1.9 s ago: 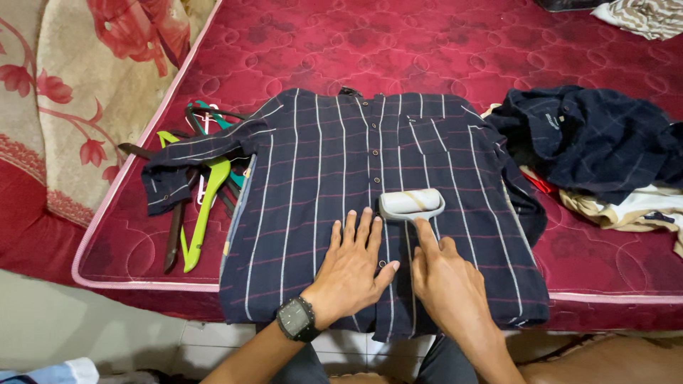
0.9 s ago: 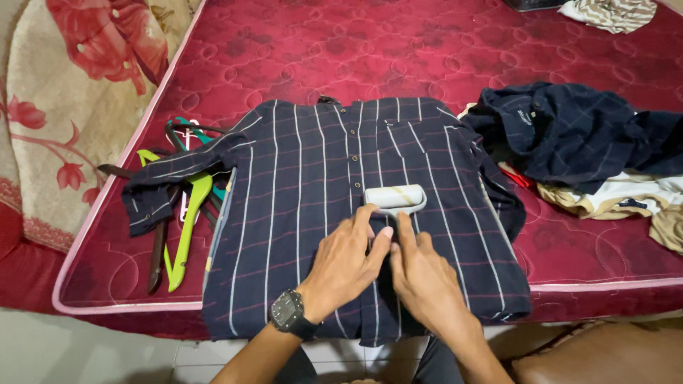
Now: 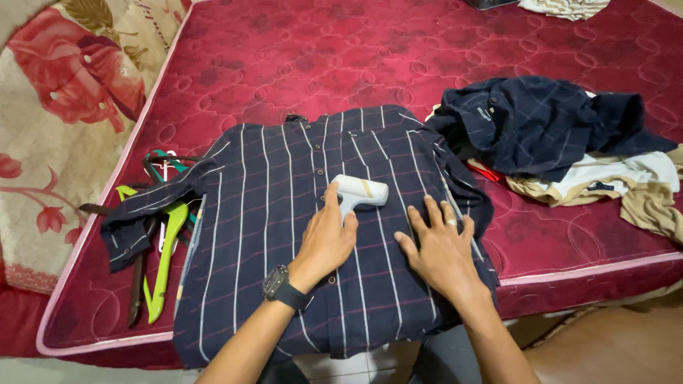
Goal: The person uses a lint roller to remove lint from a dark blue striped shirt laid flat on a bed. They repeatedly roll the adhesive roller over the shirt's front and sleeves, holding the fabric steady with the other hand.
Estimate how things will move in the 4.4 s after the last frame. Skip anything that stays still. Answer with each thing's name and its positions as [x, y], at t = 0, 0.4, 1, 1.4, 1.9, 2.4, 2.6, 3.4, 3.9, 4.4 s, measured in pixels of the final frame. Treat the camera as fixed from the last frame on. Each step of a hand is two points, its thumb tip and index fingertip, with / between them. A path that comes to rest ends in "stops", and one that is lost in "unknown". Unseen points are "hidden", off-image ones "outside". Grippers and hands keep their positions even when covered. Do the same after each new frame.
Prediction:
white lint roller with grey handle: [359, 193] [364, 183] [365, 194] [377, 174] [364, 204] [386, 182] [390, 174] [386, 191] [393, 174] [384, 191]
left hand: [350, 214]/[331, 179] [360, 208]/[355, 183] [358, 223]/[356, 195] [366, 204]/[370, 173] [356, 232]/[355, 206] [378, 205]/[373, 195] [383, 196]/[380, 184] [372, 231]/[373, 194] [384, 210]/[384, 175] [378, 232]/[375, 195]
right hand: [399, 235]/[413, 207] [394, 248]/[420, 210] [396, 253]/[424, 214] [398, 254]/[425, 215] [401, 253]/[426, 215] [397, 254]/[420, 217] [396, 253]/[421, 217] [411, 254]/[436, 221] [412, 253]/[431, 221] [418, 247]/[429, 223]

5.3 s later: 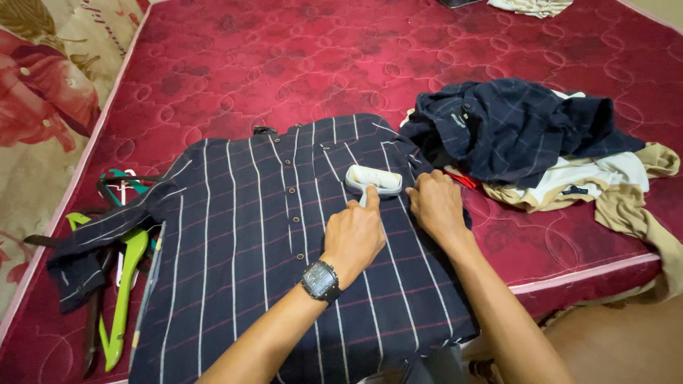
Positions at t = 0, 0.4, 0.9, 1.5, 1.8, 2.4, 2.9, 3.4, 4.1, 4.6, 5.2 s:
white lint roller with grey handle: [374, 181] [375, 182] [380, 182] [386, 181] [389, 169] [380, 217] [388, 196] [389, 204] [398, 194] [397, 215] [405, 201]
left hand: [370, 217]/[367, 183] [371, 216]/[367, 183] [381, 215]/[375, 185] [385, 215]/[378, 182] [389, 201]/[383, 173] [382, 257]/[373, 223] [393, 233]/[382, 202] [392, 244]/[382, 212] [411, 235]/[393, 196] [416, 270]/[390, 219] [416, 243]/[397, 203]
right hand: [409, 190]/[420, 191] [414, 186]/[423, 187] [423, 228]/[428, 218] [426, 281]/[433, 250] [424, 280]/[432, 248] [425, 280]/[432, 246] stops

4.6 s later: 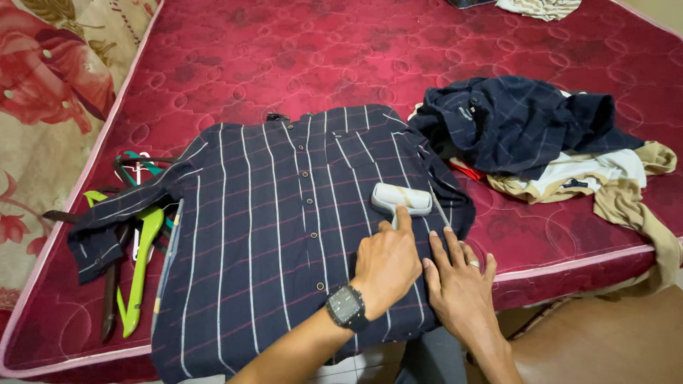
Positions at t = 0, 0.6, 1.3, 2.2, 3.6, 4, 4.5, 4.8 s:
white lint roller with grey handle: [401, 201] [409, 189] [404, 227] [410, 216] [407, 184] [412, 194] [426, 224] [411, 190]
left hand: [418, 253]/[395, 204] [418, 229]/[402, 190] [407, 279]/[395, 234] [415, 266]/[403, 221] [400, 255]/[381, 216] [399, 258]/[381, 218] stops
right hand: [429, 264]/[437, 235] [430, 265]/[438, 235] [439, 268]/[446, 246] [425, 246]/[424, 241] [421, 211]/[429, 189] [428, 227]/[436, 204] [441, 261]/[448, 229] [422, 218]/[425, 195]

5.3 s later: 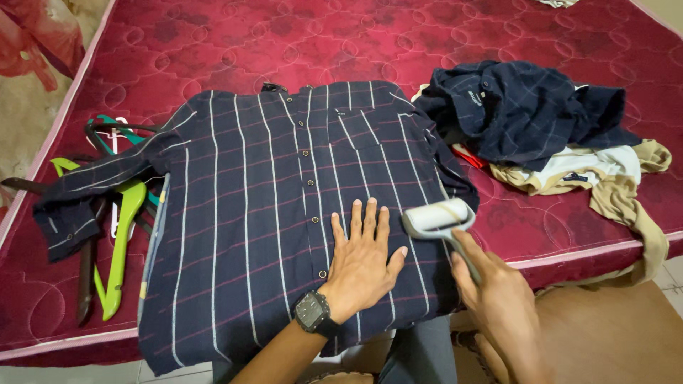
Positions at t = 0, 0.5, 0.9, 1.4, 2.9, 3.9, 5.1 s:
white lint roller with grey handle: [440, 221] [436, 216] [445, 227] [473, 273] [429, 213] [407, 204] [401, 208]
left hand: [402, 250]/[380, 208] [408, 259]/[387, 207] [400, 257]/[388, 208] [420, 288]/[410, 227] [424, 290]/[384, 227] [410, 283]/[373, 230] [390, 274]/[367, 228]
right hand: [457, 260]/[458, 229] [452, 252]/[454, 224] [467, 267]/[468, 234] [499, 329]/[499, 286] [451, 246]/[451, 218] [426, 235]/[425, 211] [416, 242]/[415, 212]

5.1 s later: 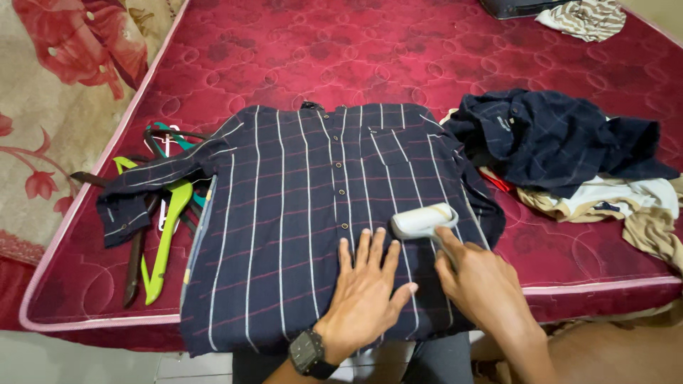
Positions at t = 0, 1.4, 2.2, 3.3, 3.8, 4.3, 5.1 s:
white lint roller with grey handle: [426, 224] [384, 163] [378, 177] [365, 180] [362, 201] [363, 201] [375, 229]
left hand: [412, 287]/[392, 242] [395, 291]/[378, 249] [392, 293]/[376, 249] [392, 293]/[374, 249] [390, 293]/[373, 251] [394, 295]/[372, 250] [390, 309]/[379, 268]
right hand: [440, 257]/[440, 229] [392, 190]/[392, 166] [385, 204]/[387, 181] [367, 208]/[373, 184] [368, 233]/[372, 207] [369, 232]/[373, 206] [385, 271]/[389, 238]

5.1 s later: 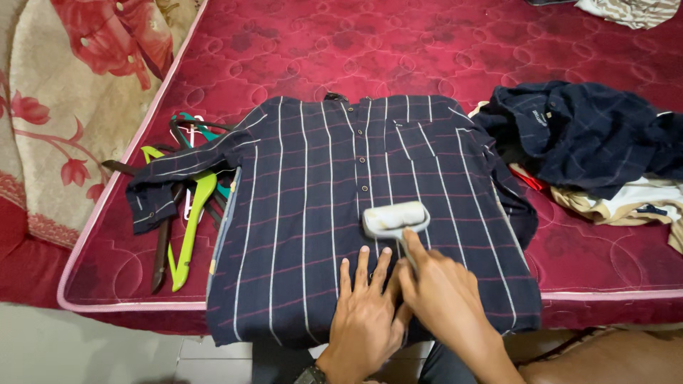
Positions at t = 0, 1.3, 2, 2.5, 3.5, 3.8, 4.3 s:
white lint roller with grey handle: [396, 222] [400, 234] [405, 273] [408, 287] [443, 262] [455, 281] [446, 244]
left hand: [409, 303]/[399, 262] [353, 280]/[356, 231] [354, 280]/[371, 242] [363, 270]/[366, 242] [394, 276]/[389, 252] [402, 286]/[395, 256] [404, 288]/[394, 254]
right hand: [405, 264]/[409, 231] [404, 280]/[411, 240] [418, 333]/[420, 281] [426, 352]/[424, 295] [450, 318]/[458, 270] [465, 337]/[473, 289] [452, 291]/[459, 254]

